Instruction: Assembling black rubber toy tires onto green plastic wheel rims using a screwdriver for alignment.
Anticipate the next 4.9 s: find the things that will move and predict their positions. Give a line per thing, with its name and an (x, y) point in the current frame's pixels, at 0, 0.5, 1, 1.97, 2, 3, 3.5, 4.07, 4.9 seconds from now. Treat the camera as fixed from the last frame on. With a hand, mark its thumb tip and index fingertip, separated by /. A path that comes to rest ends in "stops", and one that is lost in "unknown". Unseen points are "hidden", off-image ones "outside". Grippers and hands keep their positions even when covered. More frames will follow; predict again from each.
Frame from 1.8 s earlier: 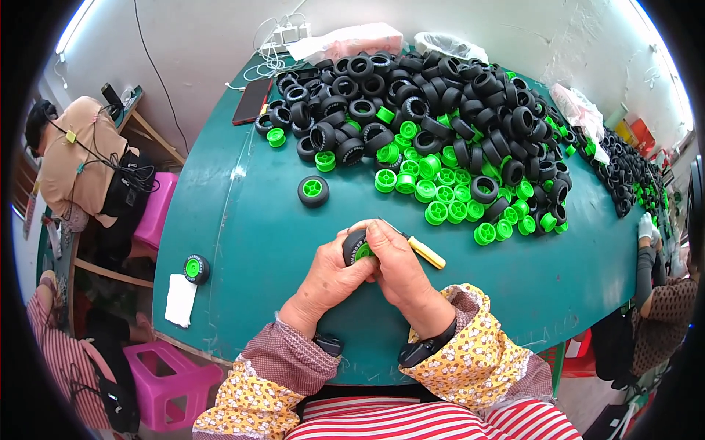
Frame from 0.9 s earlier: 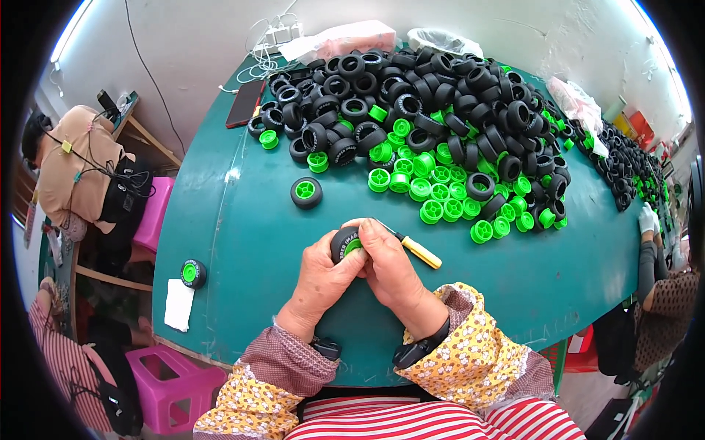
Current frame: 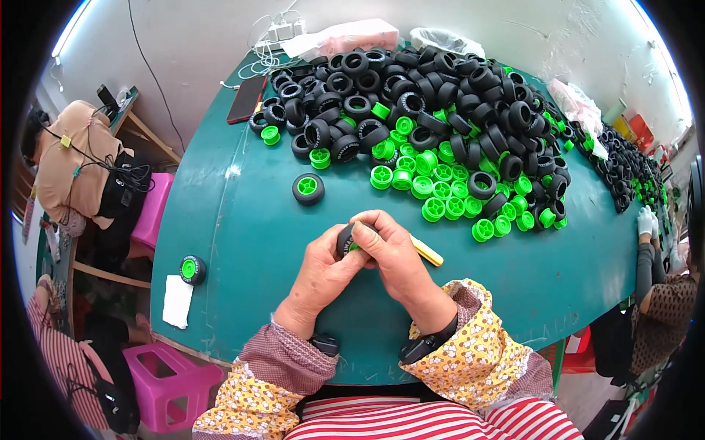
black toy tire with green rim: (356, 243) (354, 245) (361, 241) (348, 238) (347, 237) (358, 238) (351, 234) (336, 229) (346, 232)
left hand: (368, 249)/(363, 232) (367, 250)/(364, 240) (374, 248)/(372, 235) (363, 240)/(365, 230) (361, 239)/(362, 230) (364, 241)/(356, 221) (359, 235)/(352, 218) (335, 227)/(336, 210) (349, 230)/(351, 228)
right hand: (359, 224)/(349, 226) (358, 231)/(355, 226) (373, 218)/(356, 226) (358, 225)/(348, 229) (357, 227)/(347, 229) (379, 219)/(355, 229) (368, 215)/(354, 223) (346, 238)/(349, 225) (360, 225)/(356, 216)

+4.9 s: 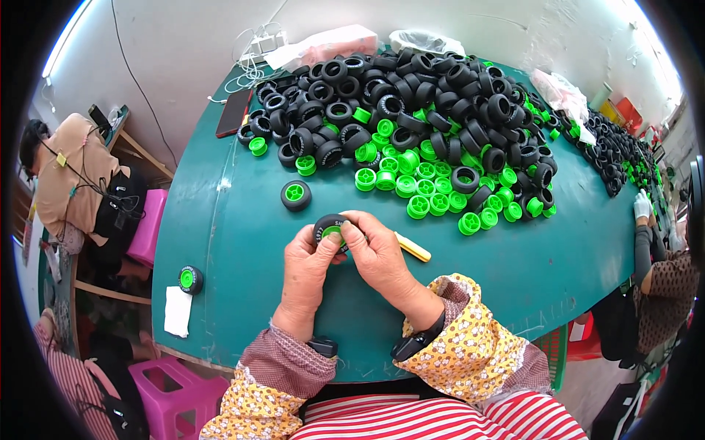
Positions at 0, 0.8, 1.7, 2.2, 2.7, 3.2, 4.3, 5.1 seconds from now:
black toy tire with green rim: (333, 233) (345, 238) (336, 239) (341, 248) (339, 249) (340, 249) (342, 237) (335, 243)
left hand: (335, 231)/(338, 230) (352, 241)/(346, 232) (341, 231)/(340, 227) (341, 235)/(340, 235) (335, 233)/(338, 236) (330, 233)/(337, 238) (333, 228)/(337, 229) (353, 248)/(352, 234)
right hand: (345, 226)/(342, 217) (362, 217)/(343, 223) (346, 228)/(344, 223) (341, 230)/(345, 228) (339, 231)/(336, 233) (332, 235)/(335, 234) (346, 226)/(344, 218) (342, 228)/(334, 232)

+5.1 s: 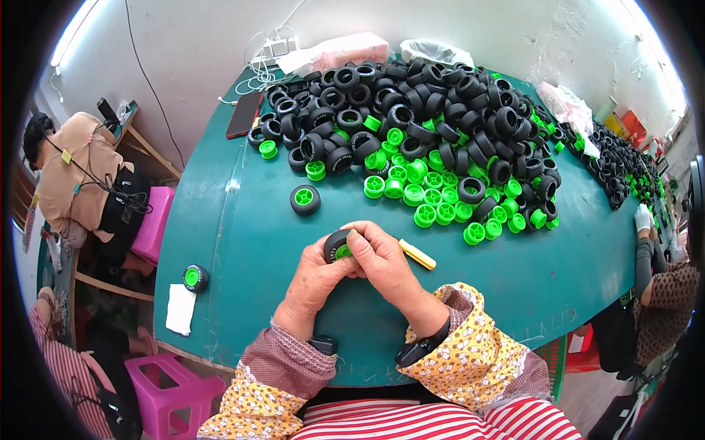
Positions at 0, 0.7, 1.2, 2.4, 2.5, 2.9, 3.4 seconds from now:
left hand: (361, 254)/(360, 240) (361, 260)/(361, 246) (364, 258)/(362, 244) (366, 254)/(362, 251) (367, 256)/(362, 252) stops
right hand: (351, 234)/(343, 238) (332, 253)/(339, 239) (340, 253)/(343, 238) (351, 238)/(345, 232) stops

